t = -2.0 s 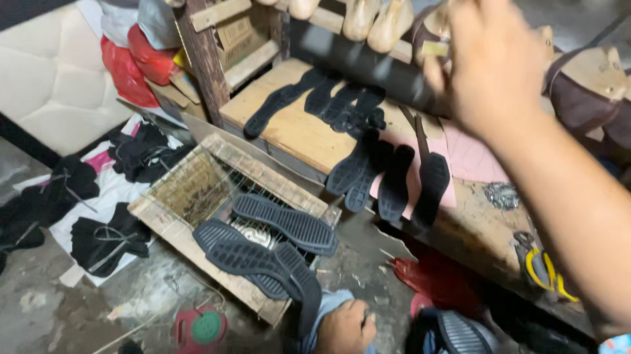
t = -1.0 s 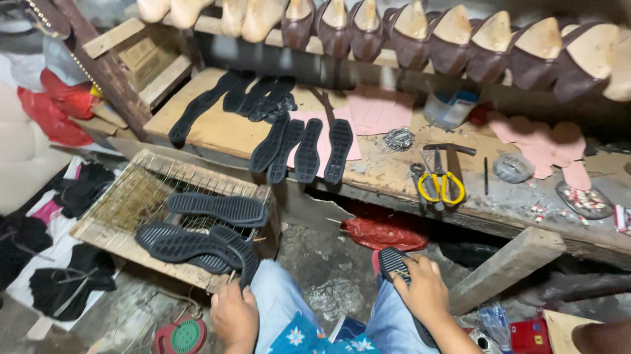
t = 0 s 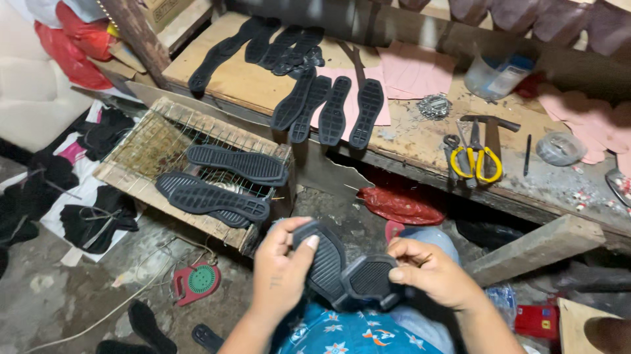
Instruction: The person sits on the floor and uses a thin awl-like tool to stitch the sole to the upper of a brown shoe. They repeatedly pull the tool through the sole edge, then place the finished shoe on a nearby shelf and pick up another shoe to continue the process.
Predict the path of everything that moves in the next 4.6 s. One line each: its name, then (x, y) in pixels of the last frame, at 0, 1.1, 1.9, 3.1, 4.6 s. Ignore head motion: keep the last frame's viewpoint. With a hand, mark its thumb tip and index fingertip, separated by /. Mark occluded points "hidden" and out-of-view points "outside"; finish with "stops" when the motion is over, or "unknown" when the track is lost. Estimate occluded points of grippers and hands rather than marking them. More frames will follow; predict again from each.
black ribbed rubber sole: (321, 262) (133, 108) (84, 134) stops
thin awl-like tool: (406, 262) (422, 253) hidden (354, 218) (366, 248)
left hand: (314, 243)/(312, 221) (140, 119)/(126, 115) (273, 187)/(286, 179) (312, 152)/(333, 171) (350, 160)/(365, 159)
right hand: (393, 273)/(385, 261) (406, 256)/(399, 248) (368, 204)/(337, 203) (337, 209)/(316, 185) (378, 206)/(340, 170)

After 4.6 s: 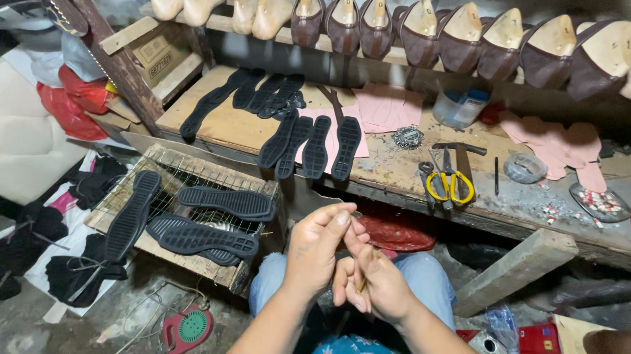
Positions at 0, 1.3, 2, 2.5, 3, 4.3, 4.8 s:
thin awl-like tool: (362, 284) (341, 297) (356, 283) (368, 288) (362, 294) hidden (356, 288)
left hand: (343, 214)/(354, 210) (313, 220)/(329, 238) (327, 229)/(344, 240) (332, 222)/(352, 246) (329, 227)/(344, 255) (334, 233)/(347, 230) (310, 222)/(336, 240)
right hand: (368, 248)/(335, 219) (316, 301)/(316, 247) (331, 275)/(328, 237) (343, 278)/(340, 251) (336, 297)/(329, 262) (338, 284)/(335, 237) (334, 279)/(327, 247)

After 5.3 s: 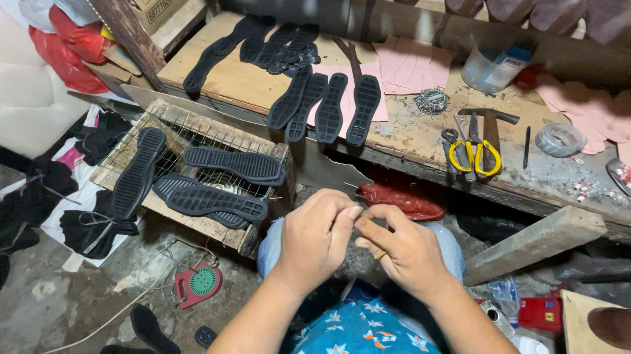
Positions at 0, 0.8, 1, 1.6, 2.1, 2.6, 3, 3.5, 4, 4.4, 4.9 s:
black ribbed rubber sole: (289, 97) (289, 97) (289, 97) (289, 97) (289, 97) (289, 97) (289, 97) (289, 97) (289, 97) (307, 49) (312, 150)
brown shoe upper on a last: hidden hidden hidden outside outside (293, 196) (271, 227) (248, 233) (248, 224) (249, 235) (270, 242)
thin awl-like tool: (381, 255) (403, 221) (435, 152) outside (461, 64) (364, 254) (333, 214) (306, 179) (261, 129) (291, 122) (362, 104)
left hand: (349, 210)/(346, 211) (311, 188)/(317, 200) (319, 196)/(307, 174) (310, 217)/(304, 212) (312, 216)/(310, 210) (219, 166)/(262, 144) (229, 197)/(252, 186) (218, 207)/(235, 198) (231, 209)/(245, 197) (232, 216)/(245, 204) (252, 205)/(265, 196)
right hand: (357, 246)/(351, 217) (389, 201)/(389, 184) (438, 122)/(447, 103) outside outside (362, 211)/(327, 225) (308, 245)/(294, 249) (294, 189)/(295, 179) (263, 132)/(261, 119) (295, 31)/(301, 0) (316, 111)/(324, 89)

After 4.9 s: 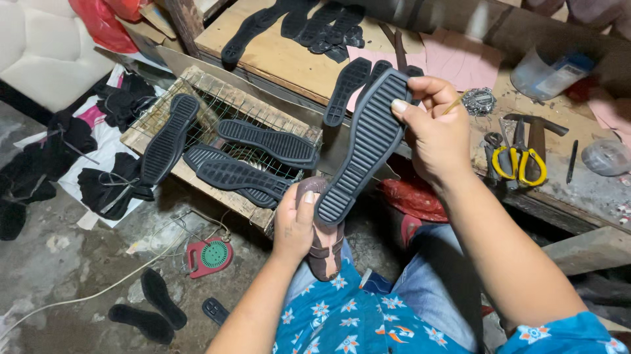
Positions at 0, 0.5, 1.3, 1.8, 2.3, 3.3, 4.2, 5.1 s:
black ribbed rubber sole: (365, 143) (361, 151) (394, 47) (355, 66) (353, 84) stops
black ribbed rubber sole: (341, 26) (341, 26) (341, 26) (341, 26) (341, 26) (323, 139) (313, 199) (324, 217)
brown shoe upper on a last: (323, 232) (327, 233) (316, 215) (306, 195) (285, 167) (304, 207) (311, 235) (302, 227)
thin awl-like tool: (453, 104) (442, 113) outside (334, 86) (354, 101) (410, 147) (378, 240) (368, 262)
left hand: (311, 193)/(320, 185) (313, 193)/(323, 186) (301, 183)/(311, 177) (291, 172)/(302, 166) (277, 152)/(283, 147) (272, 165)/(283, 160) (278, 175)/(291, 170) (271, 183)/(300, 179)
right hand: (399, 105)/(411, 83) (397, 111)/(407, 96) (413, 16)/outside (333, 93)/(340, 85) (326, 37)/(327, 31) (380, 154)/(381, 144) (360, 245)/(367, 233) (352, 272)/(352, 265)

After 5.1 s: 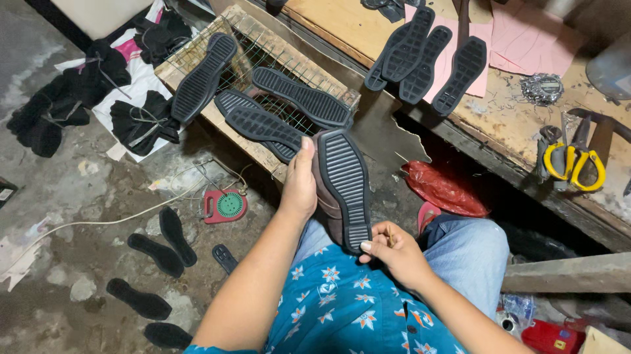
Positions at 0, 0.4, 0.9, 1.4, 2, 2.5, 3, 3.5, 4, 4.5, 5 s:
black ribbed rubber sole: (345, 189) (345, 196) (346, 196) (336, 169) (339, 165) (337, 164) (339, 156) (344, 157) (347, 156) (341, 158) (348, 163)
brown shoe upper on a last: (326, 192) (332, 193) (334, 194) (325, 184) (331, 183) (330, 181) (332, 168) (343, 170) (345, 173) (340, 176) (355, 182)
thin awl-like tool: (385, 239) (383, 239) (382, 238) (383, 223) (385, 232) (386, 230) (404, 235) (407, 246) (404, 240) (401, 235) (410, 246)
left hand: (303, 141)/(333, 142) (310, 141)/(342, 149) (345, 165)/(345, 144) (327, 125)/(328, 122) (326, 121)/(330, 124) (334, 141)/(330, 130) (362, 175)/(339, 149) (374, 175)/(350, 151) (380, 179)/(339, 148) (376, 192)/(345, 149) (402, 222)/(384, 176)
right hand: (366, 246)/(368, 239) (362, 249)/(361, 242) (360, 245)/(360, 240) (365, 228)/(366, 215) (359, 237)/(369, 203) (358, 240)/(368, 208) (373, 244)/(383, 203) (379, 243)/(403, 202) (390, 235)/(404, 203) (389, 240)/(391, 205) (385, 250)/(386, 212)

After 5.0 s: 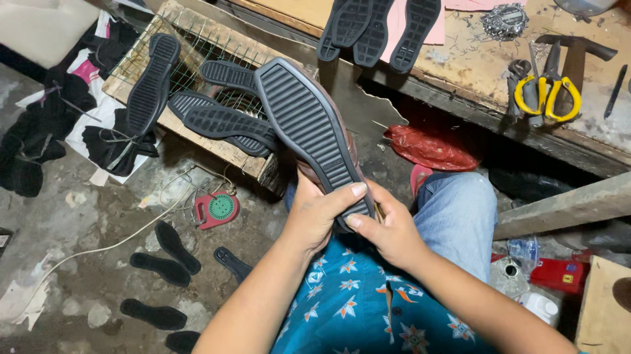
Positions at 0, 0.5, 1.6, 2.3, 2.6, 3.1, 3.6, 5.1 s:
black ribbed rubber sole: (315, 141) (346, 146) (321, 144) (305, 140) (301, 142) (283, 139) (294, 136) (298, 141)
brown shoe upper on a last: (309, 157) (325, 157) (304, 157) (291, 153) (289, 159) (271, 153) (283, 153) (285, 156)
thin awl-like tool: (379, 211) (379, 170) (382, 177) (370, 202) (366, 204) stops
left hand: (358, 188)/(337, 145) (379, 193)/(337, 151) (352, 179)/(321, 145) (307, 153)/(308, 139) (341, 166)/(312, 141) (312, 154)/(312, 135) (326, 158)/(322, 139) (329, 160)/(329, 154)
right hand: (353, 221)/(351, 182) (346, 186)/(367, 144) (360, 185)/(362, 156) (340, 205)/(354, 164) (339, 212)/(352, 163) (335, 218)/(349, 169) (339, 211)/(354, 171) (340, 213)/(353, 173)

